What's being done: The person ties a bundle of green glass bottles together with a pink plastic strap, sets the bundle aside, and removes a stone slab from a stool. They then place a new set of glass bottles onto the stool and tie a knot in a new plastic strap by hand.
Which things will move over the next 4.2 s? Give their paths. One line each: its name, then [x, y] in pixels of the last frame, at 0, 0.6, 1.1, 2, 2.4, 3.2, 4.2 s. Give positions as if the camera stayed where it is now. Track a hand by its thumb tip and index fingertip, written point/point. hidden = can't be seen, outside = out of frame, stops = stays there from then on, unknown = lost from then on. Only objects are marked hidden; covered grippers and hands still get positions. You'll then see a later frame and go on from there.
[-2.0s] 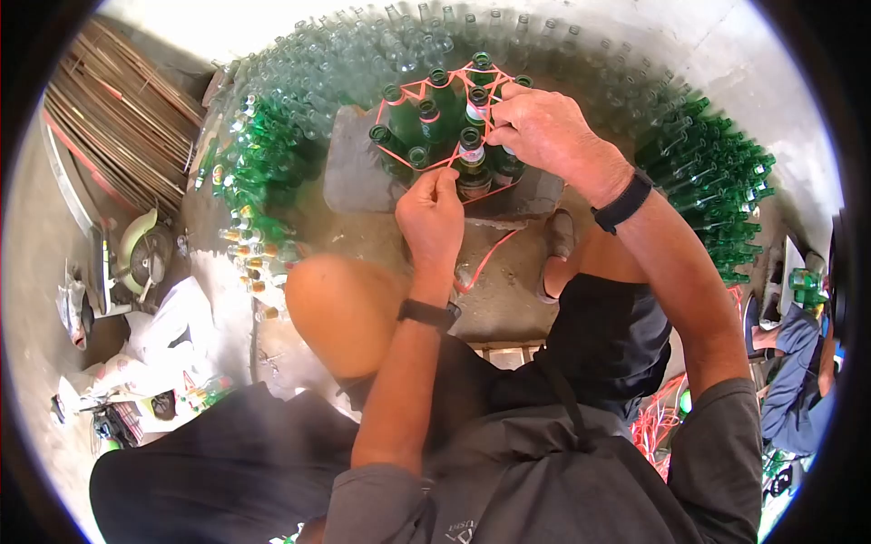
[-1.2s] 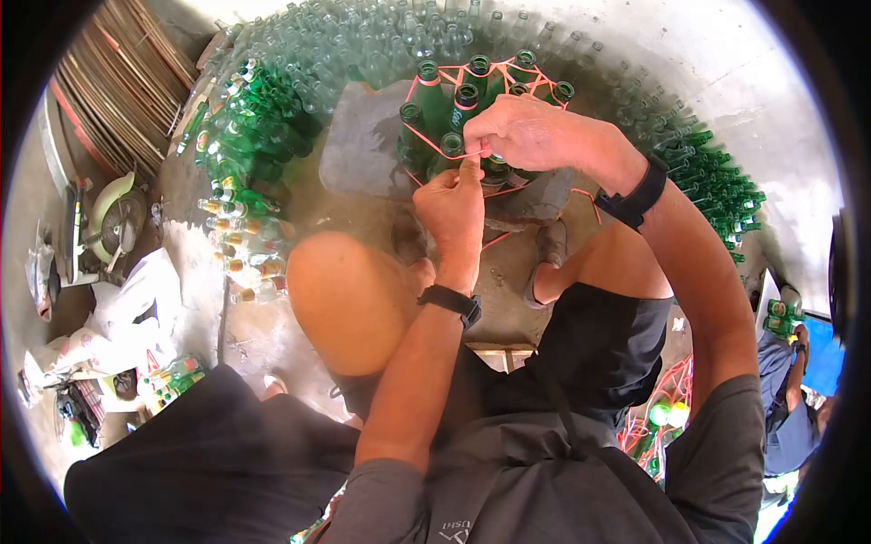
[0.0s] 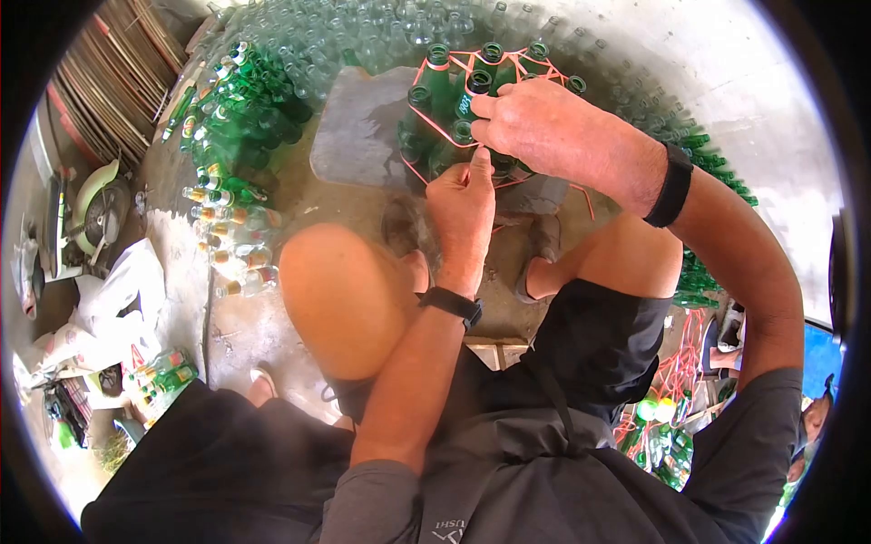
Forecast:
pink plastic strap: [475, 146] [484, 144] [491, 141] [501, 136] [499, 131] stops
left hand: [483, 151]/[480, 194] [490, 150]/[498, 177] [503, 150]/[512, 161] [506, 151]/[516, 156] [509, 142]/[518, 142] stops
right hand: [513, 139]/[504, 133] [513, 124]/[517, 117] [524, 124]/[532, 113] [523, 101]/[523, 98] [492, 87]/[487, 86] [508, 68]/[504, 72] [473, 65]/[468, 71]

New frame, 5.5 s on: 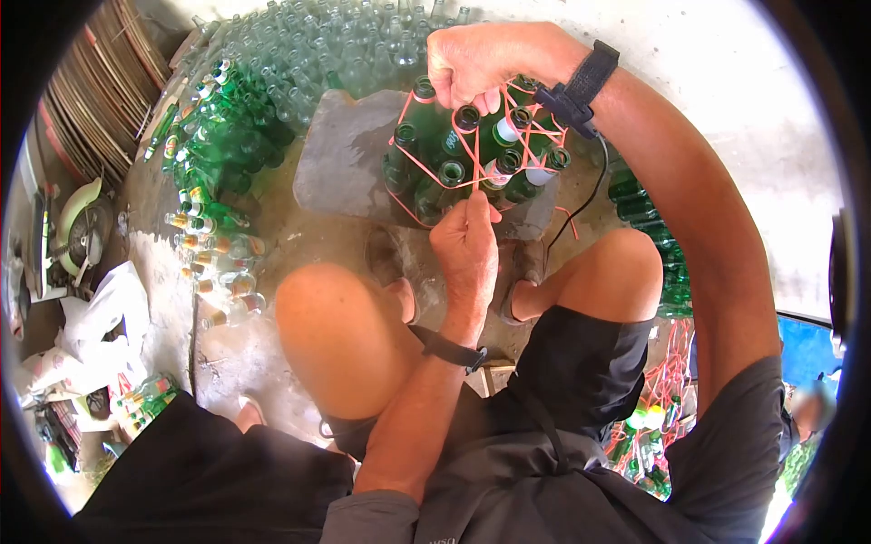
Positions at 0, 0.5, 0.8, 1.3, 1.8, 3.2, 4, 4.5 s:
bundle of green glass bottles: [471, 150] [470, 152] [472, 152] [486, 148] [495, 151] [494, 151] [486, 145] [483, 144]
pink plastic strap: [476, 174] [466, 183] [461, 186] [463, 187] [486, 167] [472, 164] [487, 186] [477, 192]
left hand: [479, 192]/[495, 218] [464, 204]/[478, 212] [458, 207]/[471, 212] [458, 218]/[467, 224] [466, 166]/[460, 179] [445, 176]/[436, 177] [477, 195]/[480, 187] [467, 205]/[471, 204]
right hand: [462, 100]/[458, 101] [492, 178]/[457, 110] [488, 177]/[455, 106] [488, 170]/[463, 110] [488, 170]/[461, 115] [499, 168]/[468, 114] [524, 157]/[520, 136] [523, 159]/[517, 134]

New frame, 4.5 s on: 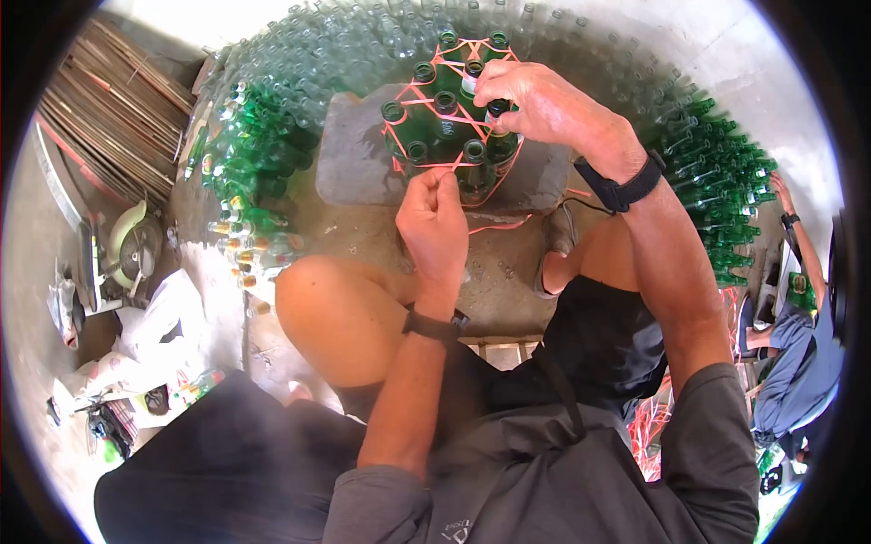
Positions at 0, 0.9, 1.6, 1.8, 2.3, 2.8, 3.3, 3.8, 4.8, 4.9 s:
bundle of green glass bottles: [455, 120] [437, 123] [430, 124] [429, 123] [428, 123] [433, 124] [429, 124] [429, 121] [437, 123] [439, 124]
pink plastic strap: [453, 165] [444, 161] [448, 154] [448, 153] [448, 157] [454, 156] [455, 153] [457, 147] [451, 149] [450, 151]
left hand: [445, 178]/[450, 177] [446, 157]/[454, 181] [449, 158]/[456, 198] [448, 157]/[448, 203] [449, 160]/[460, 175] [452, 163]/[461, 167] stops
right hand: [499, 126]/[485, 103] [479, 138]/[459, 155] [473, 126]/[467, 125] [481, 123]/[475, 121] [464, 147]/[468, 137] [473, 126]/[483, 114] [480, 125]/[479, 108] [471, 103]/[475, 80] [438, 80]/[437, 83] [435, 85]/[434, 87]

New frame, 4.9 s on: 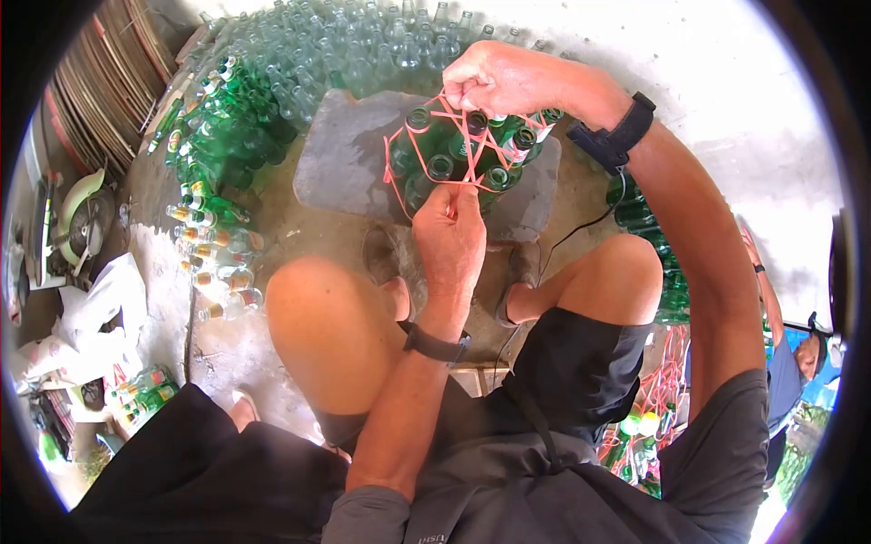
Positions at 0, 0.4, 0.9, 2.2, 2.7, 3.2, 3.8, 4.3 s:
bundle of green glass bottles: [465, 144] [466, 144] [465, 143] [502, 133] [492, 138] [493, 134] [486, 141] [475, 137]
pink plastic strap: [471, 174] [466, 177] [462, 183] [467, 163] [462, 162] [471, 141] [473, 193] [472, 184]
left hand: [473, 186]/[478, 192] [457, 189]/[464, 200] [456, 200]/[462, 224] [456, 137]/[443, 135] [437, 149]/[424, 150] [474, 181]/[457, 193] [469, 204]/[466, 204] [474, 186]/[472, 202]
right hand: [471, 104]/[469, 106] [480, 104]/[464, 108] [483, 160]/[480, 112] [489, 171]/[483, 124] [487, 174]/[479, 118] [517, 163]/[498, 126] [540, 163]/[499, 124] [512, 169]/[489, 172]

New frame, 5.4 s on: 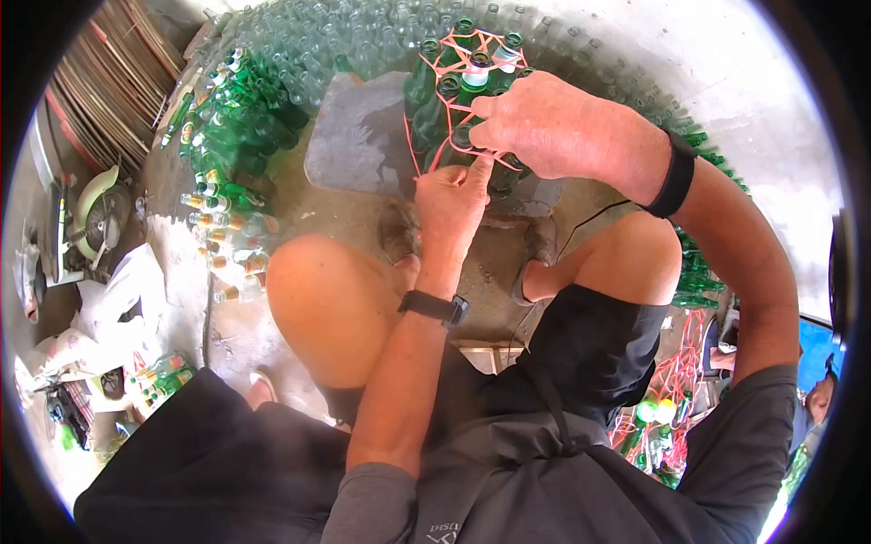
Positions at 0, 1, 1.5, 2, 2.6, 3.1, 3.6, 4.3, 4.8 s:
left hand: [491, 158]/[484, 189] [493, 159]/[491, 169] [492, 160]/[490, 170] [488, 161]/[492, 166] [489, 156]/[493, 165] [478, 177]/[484, 196] [469, 183]/[478, 198] [468, 192]/[477, 207] [467, 199]/[473, 193]
right hand: [518, 143]/[503, 139] [520, 134]/[535, 122] [533, 108]/[547, 94] [506, 80]/[507, 79] [495, 81]/[497, 85] [507, 86]/[497, 96] [509, 160]/[513, 154] [480, 189]/[507, 190] [489, 182]/[489, 187]

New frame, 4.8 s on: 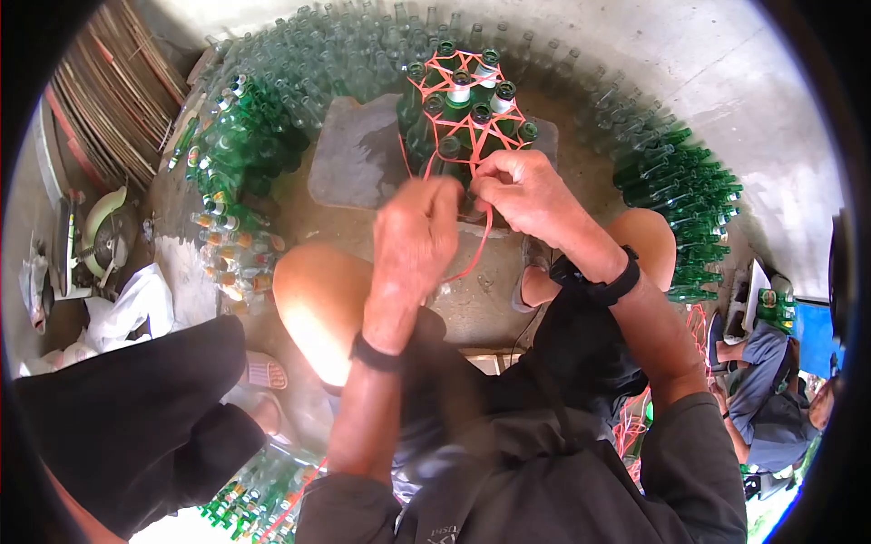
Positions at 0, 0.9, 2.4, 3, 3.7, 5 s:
pink plastic strap: [475, 163] [486, 141] [476, 141] stops
left hand: [457, 199]/[462, 194] [471, 153]/[467, 152] [466, 146]/[466, 147] [463, 149]/[465, 147] [461, 147]/[463, 144] [468, 142]/[466, 142]
right hand: [476, 184]/[477, 190] [521, 133]/[517, 132] [493, 134]/[491, 131] [498, 139]/[488, 139] [497, 133]/[489, 131] [494, 148]/[490, 141]

